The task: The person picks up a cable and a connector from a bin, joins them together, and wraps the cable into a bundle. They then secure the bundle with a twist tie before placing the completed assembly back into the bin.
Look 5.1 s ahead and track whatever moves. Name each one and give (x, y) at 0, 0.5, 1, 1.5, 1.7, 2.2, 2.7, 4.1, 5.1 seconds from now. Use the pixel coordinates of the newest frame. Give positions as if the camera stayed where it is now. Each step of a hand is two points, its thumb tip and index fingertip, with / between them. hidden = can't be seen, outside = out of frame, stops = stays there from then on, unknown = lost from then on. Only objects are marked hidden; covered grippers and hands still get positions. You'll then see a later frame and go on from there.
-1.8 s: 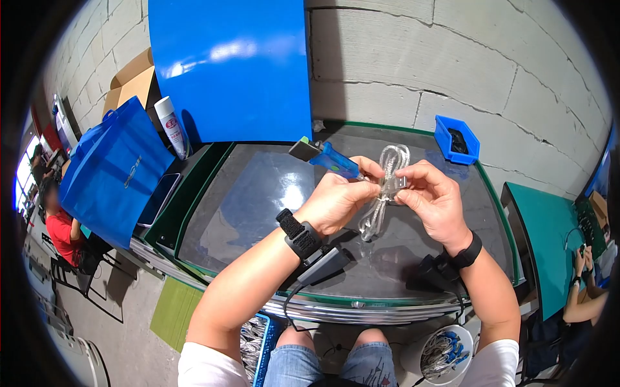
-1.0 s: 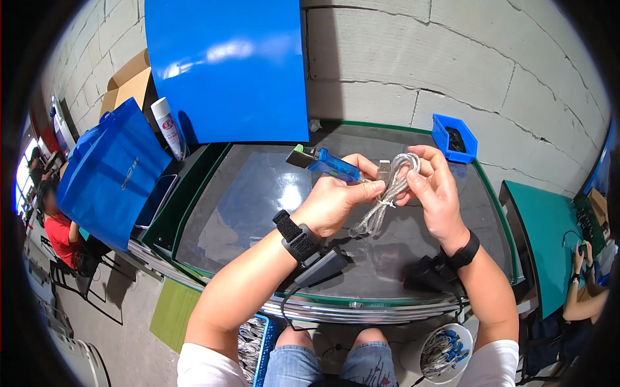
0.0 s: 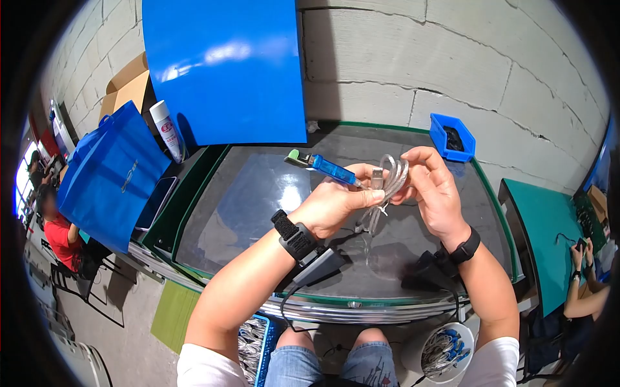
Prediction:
coiled silver cable with blue plug and white tie: (385, 191) (387, 197) (376, 186) (367, 178) (362, 177) (356, 174) (367, 178) (364, 174) (334, 175)
left hand: (384, 197)/(385, 174) (391, 198)/(391, 179) (373, 174)/(377, 159) (362, 160)/(353, 150) (372, 175)/(366, 163) (362, 163)/(362, 162) (364, 167)/(377, 166) (361, 170)/(375, 157) (381, 183)/(365, 160)
right hand: (413, 169)/(403, 158) (405, 179)/(402, 157) (412, 173)/(409, 147) (379, 206)/(384, 191) (384, 200)/(382, 191) (391, 188)/(385, 184) (406, 179)/(393, 185) (406, 189)/(389, 180) (390, 196)/(388, 187)

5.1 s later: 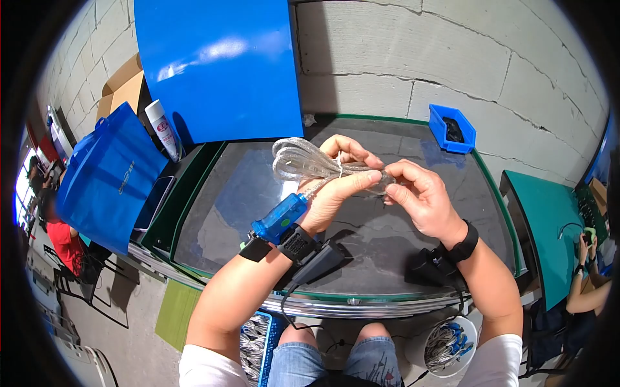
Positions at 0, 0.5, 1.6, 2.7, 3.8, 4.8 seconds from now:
coiled silver cable with blue plug and white tie: (329, 168) (328, 166) (333, 167) (368, 201) (169, 295) hidden
left hand: (378, 176)/(361, 153) (375, 169)/(359, 158) (366, 167)/(351, 171) (395, 214)/(391, 215) (157, 290)/(163, 266) (238, 351)/(238, 349)
right hand: (388, 189)/(385, 180) (388, 191)/(383, 185) (376, 207)/(386, 197) (388, 177)/(381, 154) (398, 169)/(391, 157) (483, 312)/(488, 300)

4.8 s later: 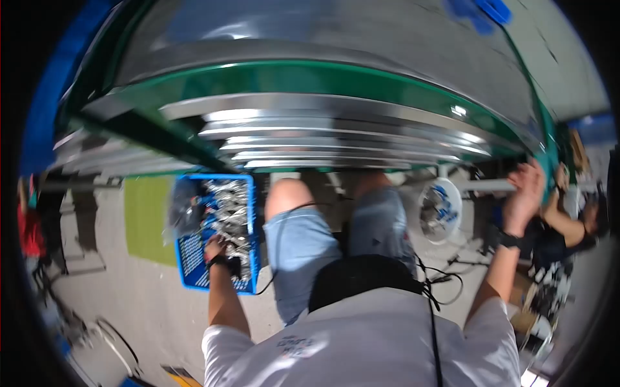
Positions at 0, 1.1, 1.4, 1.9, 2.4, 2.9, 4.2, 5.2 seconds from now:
coiled silver cable with blue plug and black tie: hidden hidden (512, 201) (555, 55) outside (517, 13) outside (497, 1)
left hand: (218, 236)/(217, 234) (418, 101)/(419, 78) (548, 101)/(550, 86) unknown
right hand: (532, 169)/(531, 160) (443, 217)/(441, 219) (512, 214)/(512, 206) (571, 92)/(571, 72) outside outside (492, 0)/outside (483, 9)/outside

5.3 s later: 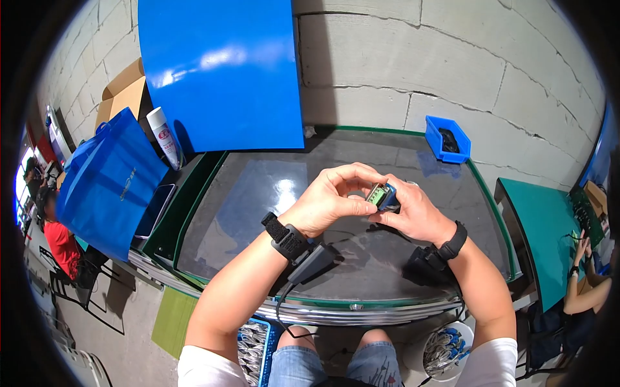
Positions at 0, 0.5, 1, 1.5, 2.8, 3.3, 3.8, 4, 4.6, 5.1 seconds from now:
small green terminal adapter board: (377, 194) (364, 181) (385, 197) (373, 187) (360, 184) (367, 186) (371, 190) (367, 186) (368, 189) (369, 191)
left hand: (374, 212)/(382, 180) (365, 184)/(362, 172) (373, 215)/(385, 179) (378, 201)/(374, 177) (353, 169)/(362, 163) (360, 181)/(366, 169) (373, 201)/(374, 175) (374, 198)/(370, 173) (375, 202)/(368, 179) (376, 205)/(371, 183)
right hand: (373, 220)/(375, 192) (374, 212)/(383, 189) (376, 206)/(379, 190) (384, 205)/(385, 189) (382, 210)/(386, 198) stops

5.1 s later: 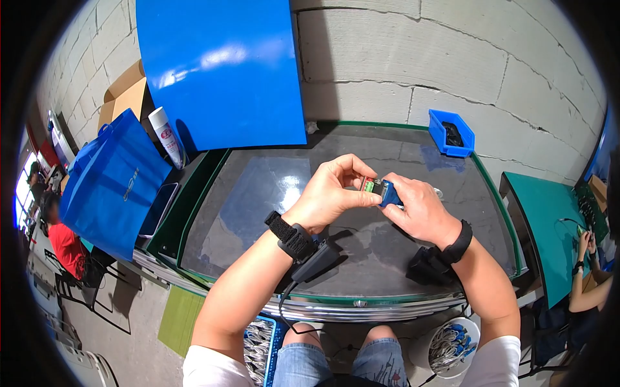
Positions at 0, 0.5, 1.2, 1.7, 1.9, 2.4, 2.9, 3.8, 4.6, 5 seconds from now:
coiled silver cable with blue plug and black tie: (390, 195) (390, 194) (376, 184) (372, 193) (370, 197) (365, 212) (364, 216) (376, 198) (366, 198) (353, 181)
small green terminal adapter board: (371, 186) (372, 181) (336, 154) (344, 148) (345, 146) (354, 154) (351, 151) (335, 138) (340, 123) (311, 118)
left hand: (378, 199)/(373, 177) (379, 196)/(373, 177) (352, 159)/(348, 139) (363, 175)/(354, 140) (360, 170)/(350, 142) (368, 175)/(360, 166) (366, 168)/(362, 174) (357, 161)/(368, 164) (374, 185)/(372, 159) (359, 164)/(356, 146)
right hand: (386, 205)/(389, 189) (382, 205)/(388, 185) (381, 206)/(382, 171) (382, 204)/(379, 182) (379, 207)/(379, 192) (373, 223)/(380, 201) (377, 215)/(372, 182) (384, 193)/(379, 176) (386, 190)/(387, 152) (392, 185)/(398, 178)

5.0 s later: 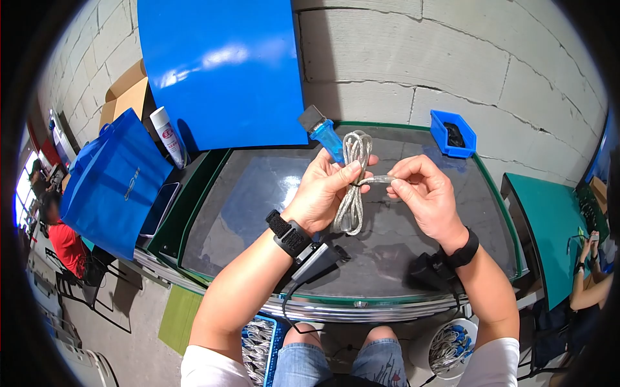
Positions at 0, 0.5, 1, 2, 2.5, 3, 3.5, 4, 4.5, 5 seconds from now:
coiled silver cable with blue plug and black tie: (354, 182) (352, 183) (350, 181) (358, 188) (364, 195) (379, 199) (385, 199) (362, 175) (352, 167) (355, 167)
small green terminal adapter board: (312, 118) (314, 115) (309, 110) (324, 114) (326, 123) (329, 133) (342, 139) (306, 132) (298, 132) (300, 123)
left hand: (360, 164)/(357, 146) (359, 162)/(360, 148) (358, 163)/(355, 142) (368, 171)/(365, 146) (376, 184)/(367, 159) (379, 185)/(376, 177) (388, 207)/(380, 174) (364, 167)/(360, 164) (371, 183)/(363, 160) (371, 182)/(361, 166)
right hand: (393, 186)/(399, 179) (398, 186)/(398, 176) (399, 192)/(400, 185) (406, 175)/(401, 174) (397, 177)/(397, 171) (400, 174)/(401, 175) (392, 172)/(396, 171) (382, 193)/(394, 152) (380, 203)/(378, 185) (396, 176)/(385, 176)

